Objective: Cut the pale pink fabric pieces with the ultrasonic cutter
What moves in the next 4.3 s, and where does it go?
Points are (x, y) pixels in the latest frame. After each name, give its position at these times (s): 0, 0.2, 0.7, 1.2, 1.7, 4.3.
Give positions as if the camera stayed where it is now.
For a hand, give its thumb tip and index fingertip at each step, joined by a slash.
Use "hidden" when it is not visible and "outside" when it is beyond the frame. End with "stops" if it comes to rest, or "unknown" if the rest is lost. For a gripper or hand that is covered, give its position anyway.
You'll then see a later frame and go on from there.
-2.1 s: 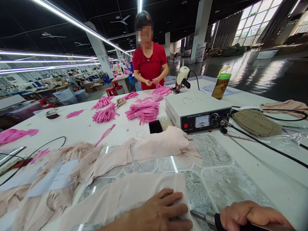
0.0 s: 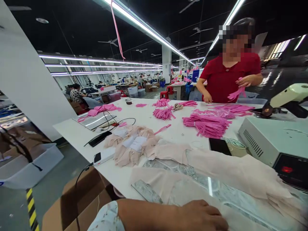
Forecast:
pale pink fabric piece: (185, 192) (184, 191) (166, 182) (167, 185) (164, 184) (198, 185)
left hand: outside outside (189, 209)/(192, 209) (157, 169)/(156, 172) (154, 169)/(153, 170) (178, 188)/(179, 192)

